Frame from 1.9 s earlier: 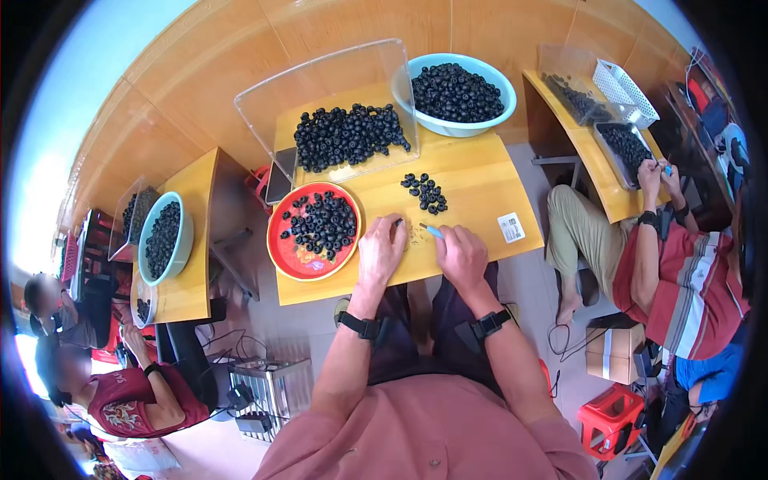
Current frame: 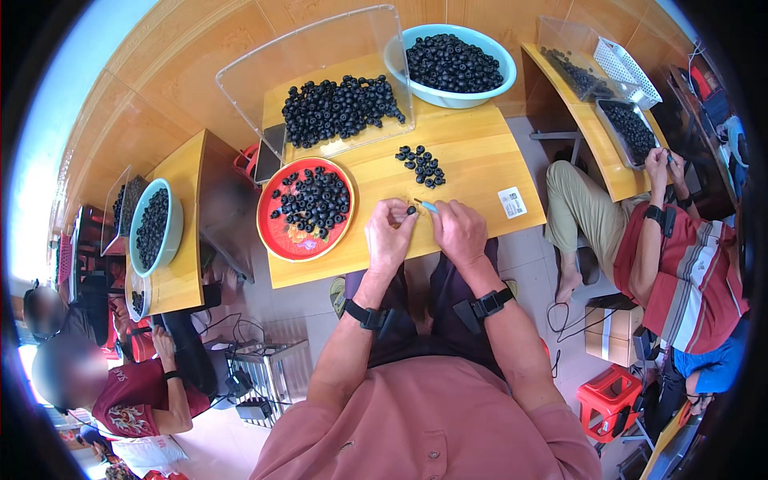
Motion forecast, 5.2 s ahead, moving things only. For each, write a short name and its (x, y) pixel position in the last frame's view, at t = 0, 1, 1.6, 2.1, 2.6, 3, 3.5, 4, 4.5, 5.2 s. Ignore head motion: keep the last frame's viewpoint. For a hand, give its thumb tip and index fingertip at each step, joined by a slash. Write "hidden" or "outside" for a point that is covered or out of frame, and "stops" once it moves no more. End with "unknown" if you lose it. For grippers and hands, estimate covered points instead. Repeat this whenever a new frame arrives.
small blue-handled knife: (428, 206) (472, 167) (490, 155) (489, 153) (488, 153) (479, 162) (478, 157) (479, 162) stops
small bunch of black plastic rings: (421, 166) (421, 166) (421, 166) (421, 166) (421, 166) (421, 166) (421, 166) (426, 165) (410, 168) (387, 173)
left hand: (416, 213)/(404, 203) (500, 335)/(509, 299) (503, 411)/(515, 384) (479, 455)/(508, 389) (499, 456)/(522, 424) (524, 455)/(539, 450) outside (435, 177)/(425, 143) (430, 175)/(416, 149) (435, 170)/(433, 162)
right hand: (433, 212)/(438, 210) (475, 173)/(481, 177) (490, 160)/(495, 158) (491, 159)/(496, 158) (489, 159)/(494, 158) (482, 167)/(488, 166) (479, 162)/(484, 161) (481, 169)/(486, 170) stops

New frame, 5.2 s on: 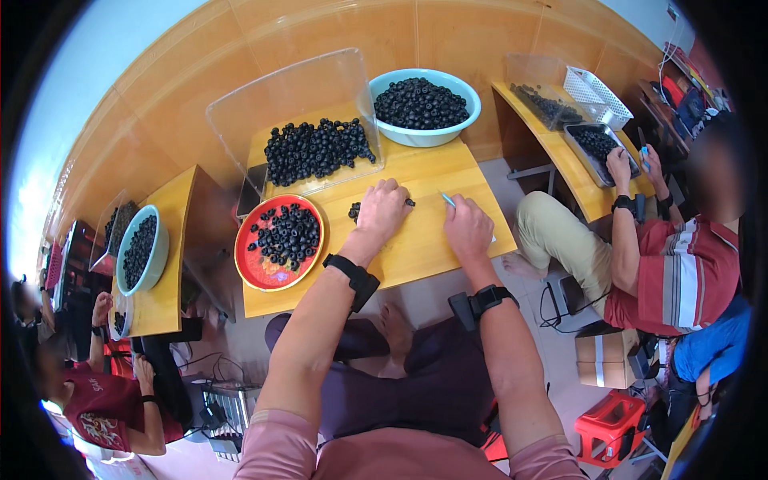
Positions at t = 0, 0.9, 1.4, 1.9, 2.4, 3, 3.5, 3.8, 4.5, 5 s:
small blue-handled knife: (449, 200) (433, 214) (403, 228) (400, 225) (394, 232) (384, 244) (384, 244) (389, 237) (397, 231) (397, 229)
left hand: (406, 208)/(404, 200) (371, 247)/(363, 239) (365, 248)/(363, 238) (381, 246)/(380, 236) (375, 244)/(369, 230) (376, 247)/(368, 229) (376, 248)/(365, 232) (374, 246)/(361, 232) (303, 234)/(300, 219) (381, 237)/(375, 227)
right hand: (449, 206)/(456, 207) (434, 216)/(439, 216) (404, 231)/(409, 228) (403, 230)/(406, 227) (401, 239)/(404, 232) (393, 248)/(392, 239) (396, 247)/(395, 239) (400, 243)/(399, 236) (401, 237)/(406, 231) (402, 237)/(406, 230)

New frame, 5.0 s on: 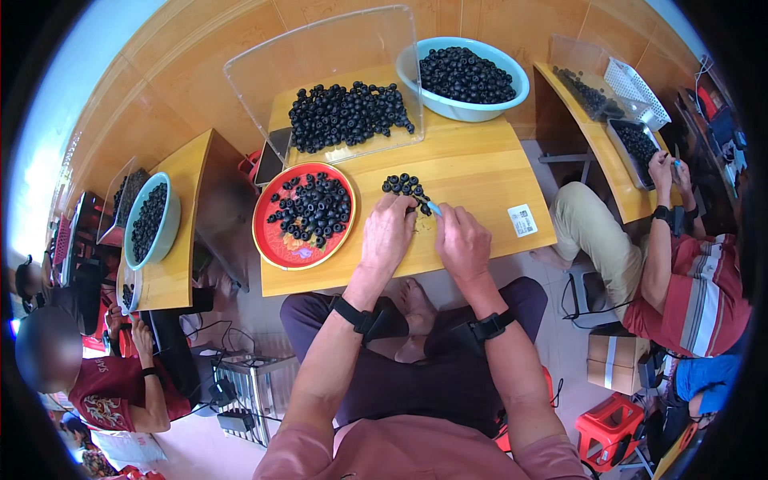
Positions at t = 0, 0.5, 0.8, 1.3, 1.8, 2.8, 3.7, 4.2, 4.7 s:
small blue-handled knife: (434, 208) (425, 218) (422, 221) (425, 217) (434, 210) stops
black plastic ring: (410, 209) (407, 216) (408, 218) (410, 216) (391, 221) hidden hidden hidden hidden
left hand: (415, 214)/(410, 203) (411, 220)/(405, 206) (412, 221)/(405, 205) (413, 222)/(402, 208) (391, 224)/(388, 216) (317, 349)/(322, 346) (325, 347)/(326, 349) (319, 350)/(325, 346) (363, 291)/(365, 284)

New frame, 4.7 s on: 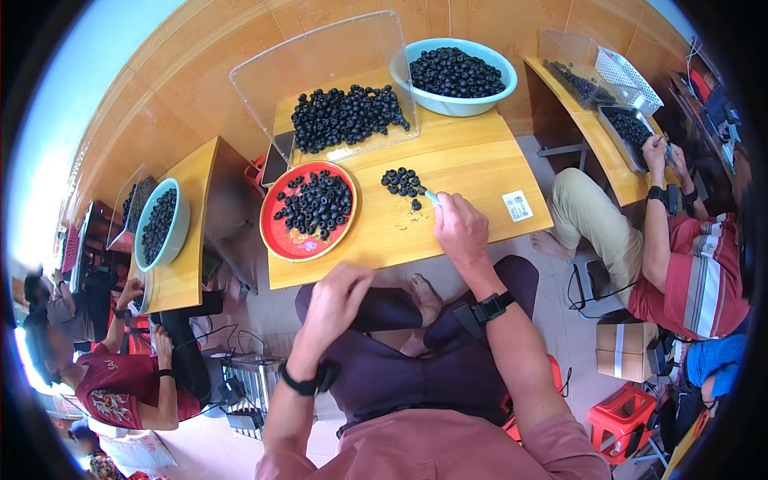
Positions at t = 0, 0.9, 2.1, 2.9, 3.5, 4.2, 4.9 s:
small blue-handled knife: (432, 197) (430, 200) (415, 216) (417, 212) (423, 210) (420, 210) (413, 217)
black plastic ring: (416, 205) (400, 211) (402, 213) (397, 212) stops
left hand: (366, 280)/(367, 273) (409, 217)/(402, 209) (407, 218)/(397, 199) (402, 216)/(388, 202) (403, 217)/(399, 210) (403, 215)/(393, 208) (400, 218)/(393, 204)
right hand: (438, 204)/(442, 200) (436, 207)/(438, 200) (424, 221)/(425, 213) (427, 217)/(428, 210) (431, 214)/(432, 207) (426, 215)/(429, 208) (423, 220)/(423, 212)

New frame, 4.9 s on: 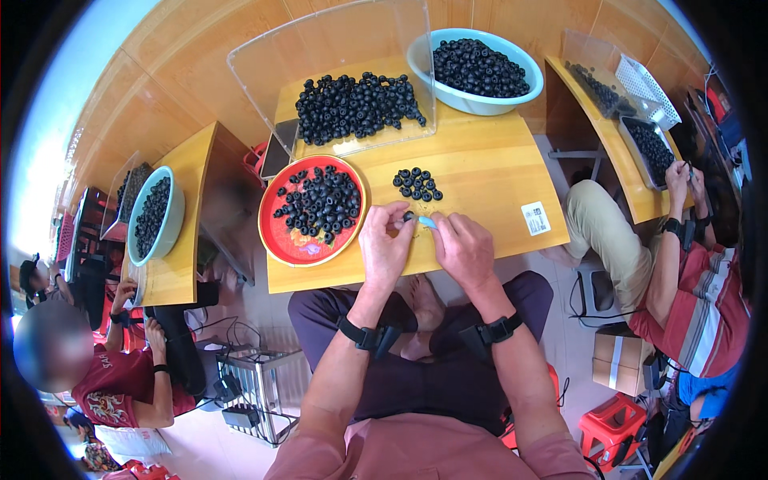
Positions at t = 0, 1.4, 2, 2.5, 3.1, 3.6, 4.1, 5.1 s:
small blue-handled knife: (426, 222) (436, 213) (438, 212) (438, 212) (437, 211) (429, 218) (429, 217) (437, 213)
black plastic ring: hidden hidden hidden (406, 199) (410, 209) (413, 212) stops
left hand: (412, 221)/(405, 206) (413, 219)/(408, 210) (402, 204)/(405, 190) (407, 206)/(407, 193) (414, 213)/(407, 201) (414, 217)/(409, 199) (420, 219)/(412, 201) (421, 218)/(415, 208)

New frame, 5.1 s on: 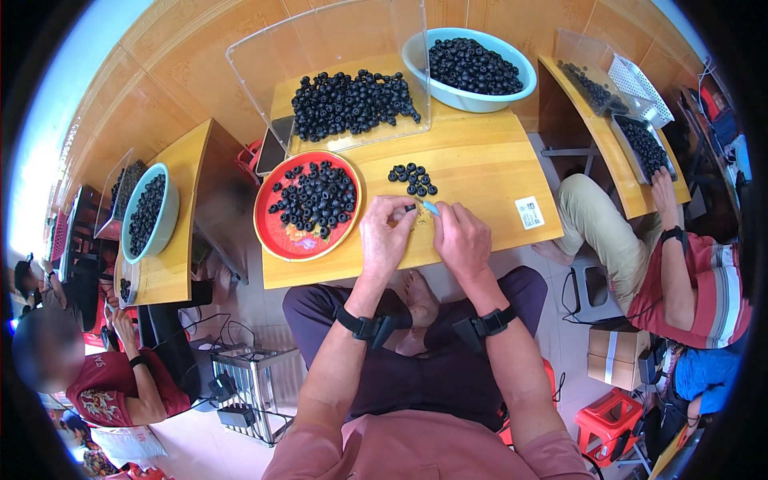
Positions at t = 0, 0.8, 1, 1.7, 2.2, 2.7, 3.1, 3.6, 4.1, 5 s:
left hand: (415, 213)/(410, 203) (414, 214)/(403, 201) (414, 214)/(402, 203) (415, 214)/(408, 204) (410, 209)/(404, 200) (412, 212)/(403, 199) (414, 215)/(406, 202) (405, 213)/(398, 202) (386, 200)/(383, 191) (401, 208)/(397, 195)

